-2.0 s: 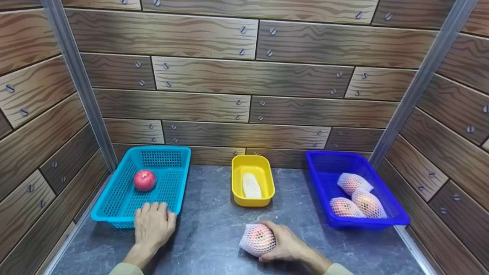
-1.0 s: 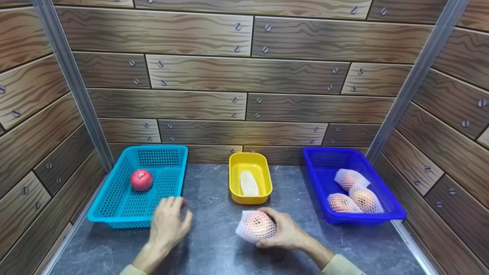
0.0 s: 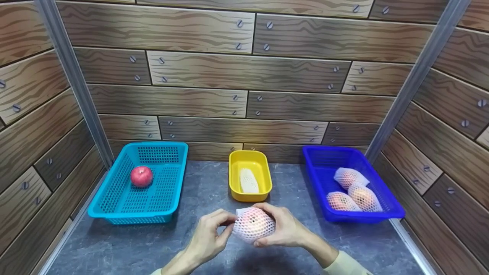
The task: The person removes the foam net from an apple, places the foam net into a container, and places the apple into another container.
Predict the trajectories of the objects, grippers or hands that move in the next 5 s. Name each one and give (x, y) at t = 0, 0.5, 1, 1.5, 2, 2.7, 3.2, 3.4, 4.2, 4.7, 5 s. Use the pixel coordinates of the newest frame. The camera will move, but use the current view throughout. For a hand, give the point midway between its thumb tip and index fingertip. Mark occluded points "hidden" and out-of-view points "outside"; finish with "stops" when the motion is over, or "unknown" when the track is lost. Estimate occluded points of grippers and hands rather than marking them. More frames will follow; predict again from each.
red-yellow apple: (257, 225) (258, 225) (256, 227) (251, 229) (245, 231) (240, 229) (233, 230) (229, 230) (225, 232) stops
white foam net: (253, 225) (256, 226) (254, 228) (255, 232) (255, 233) (250, 232) (247, 233) (249, 234) (258, 183) (259, 162) (255, 166)
left hand: (245, 224) (249, 225) (252, 227) (259, 230) (253, 231) (251, 231) (246, 232) (244, 233) (240, 232) stops
right hand: (259, 227) (260, 227) (259, 229) (260, 230) (258, 233) (266, 228) (268, 227) (271, 225) (276, 182) (270, 169) (260, 175)

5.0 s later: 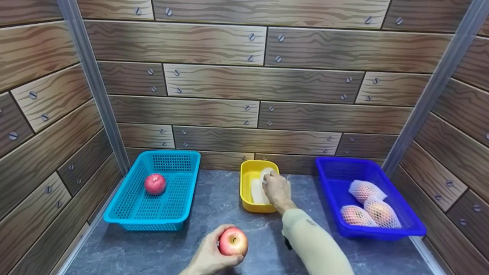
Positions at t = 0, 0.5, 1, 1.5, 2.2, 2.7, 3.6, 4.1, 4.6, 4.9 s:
red-yellow apple: (233, 243) (228, 244) (234, 245) (238, 246) (239, 245) (237, 244) (231, 234) (199, 196) (176, 169) (175, 167)
white foam net: (266, 176) (259, 184) (270, 187) stops
left hand: (248, 243) (244, 244) (250, 246) (253, 246) (254, 246) (252, 245) (245, 234) (214, 197) (187, 170) (185, 169)
right hand: (271, 185) (263, 197) (273, 188) (294, 189) (337, 208) (353, 222) (354, 227) stops

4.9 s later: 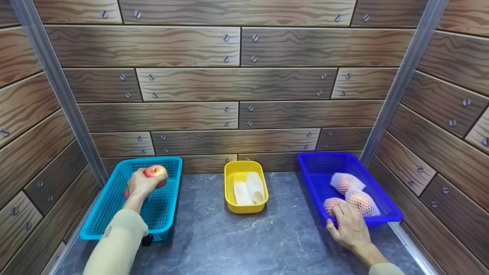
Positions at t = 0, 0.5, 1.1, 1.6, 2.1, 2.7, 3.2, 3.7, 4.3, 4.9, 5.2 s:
red-yellow apple: (156, 175) (158, 180) (164, 185) stops
left hand: (167, 176) (167, 183) (172, 188) (173, 190) (170, 183) (176, 199) (180, 216) (181, 222) stops
right hand: (336, 218) (336, 218) (336, 218) (336, 218) (335, 218) (335, 218) (336, 218) (336, 217) (339, 214) (353, 183) (353, 178)

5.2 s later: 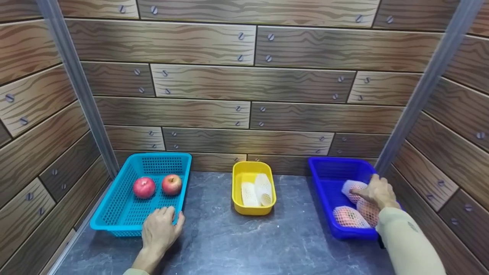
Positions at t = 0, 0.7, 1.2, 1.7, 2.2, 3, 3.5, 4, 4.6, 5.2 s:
red apple with stem: (355, 191) (355, 191) (354, 190) (358, 173) (345, 171) (282, 214) (262, 241) (261, 246) (262, 245) (265, 230)
white foam net: (354, 190) (353, 190) (352, 189) (356, 173) (342, 171) (278, 214) (259, 242) (258, 247) (259, 246) (260, 231)
left hand: (186, 219) (185, 218) (186, 218) (186, 217) (186, 217) (186, 218) (186, 218) (186, 218) (186, 218) (208, 217)
right hand: (366, 187) (361, 193) (360, 192) (363, 178) (349, 174) (288, 214) (270, 240) (267, 245) (268, 241) (270, 226)

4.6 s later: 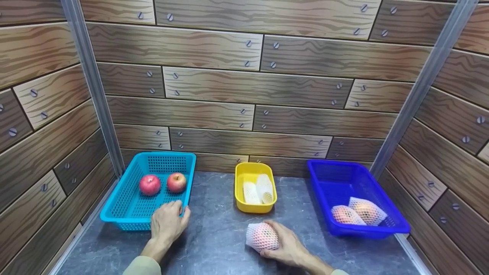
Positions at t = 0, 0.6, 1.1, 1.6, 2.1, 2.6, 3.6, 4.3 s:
red apple with stem: (265, 238) (269, 222) (265, 218) (264, 224) (260, 228) (258, 227) (251, 227) (246, 225)
white foam net: (263, 238) (266, 221) (262, 218) (261, 224) (258, 228) stops
left hand: (192, 212) (213, 212) (247, 216) (258, 221) (263, 228) (264, 228) (262, 228) (255, 225)
right hand: (270, 236) (273, 221) (269, 218) (266, 223) (263, 228) (263, 229) (268, 229) (280, 225)

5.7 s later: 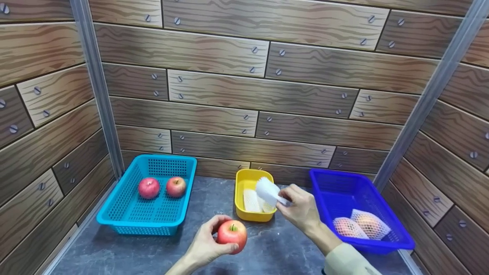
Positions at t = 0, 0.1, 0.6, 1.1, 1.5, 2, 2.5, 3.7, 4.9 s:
red apple with stem: (232, 236) (232, 237) (229, 238) (227, 239) (225, 238) (223, 238) (223, 238) (219, 237) (205, 219)
white foam net: (269, 192) (267, 188) (256, 173) (258, 174) (250, 181) (247, 190) stops
left hand: (243, 232) (243, 233) (240, 234) (237, 236) (236, 235) (233, 235) (233, 235) (231, 234) (216, 218)
right hand: (285, 201) (282, 197) (270, 183) (267, 186) (256, 193) (249, 208) (253, 203) (313, 217) (347, 239)

